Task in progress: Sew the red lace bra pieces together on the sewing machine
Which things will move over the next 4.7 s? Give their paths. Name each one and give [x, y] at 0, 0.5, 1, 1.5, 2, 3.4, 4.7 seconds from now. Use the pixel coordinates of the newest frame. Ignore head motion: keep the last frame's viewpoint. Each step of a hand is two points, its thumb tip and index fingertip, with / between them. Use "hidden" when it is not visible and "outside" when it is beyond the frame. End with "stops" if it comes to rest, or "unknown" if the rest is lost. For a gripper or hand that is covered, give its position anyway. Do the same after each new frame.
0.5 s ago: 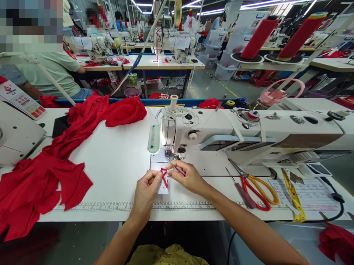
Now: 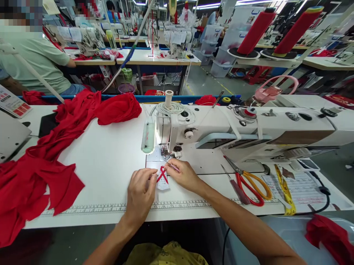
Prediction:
red ribbon loop on white fabric piece: [163, 177] [163, 170] [163, 169] [161, 169] [161, 165] [161, 160] [162, 160]
pink-handled thread snips: [173, 166] [174, 162] [174, 171] [183, 162] [192, 153] [192, 153] hidden
left hand: [157, 175]/[160, 172] [162, 177]/[166, 170] [160, 175]/[165, 169] [158, 175]/[164, 169] [155, 170]/[163, 165] [155, 169]/[158, 170] [151, 166]/[158, 164]
right hand: [166, 166]/[168, 172] [174, 164]/[168, 162] [176, 170]/[163, 164] [180, 154]/[184, 148] [171, 164]/[161, 158] [170, 167]/[164, 167] [169, 169]/[161, 161]

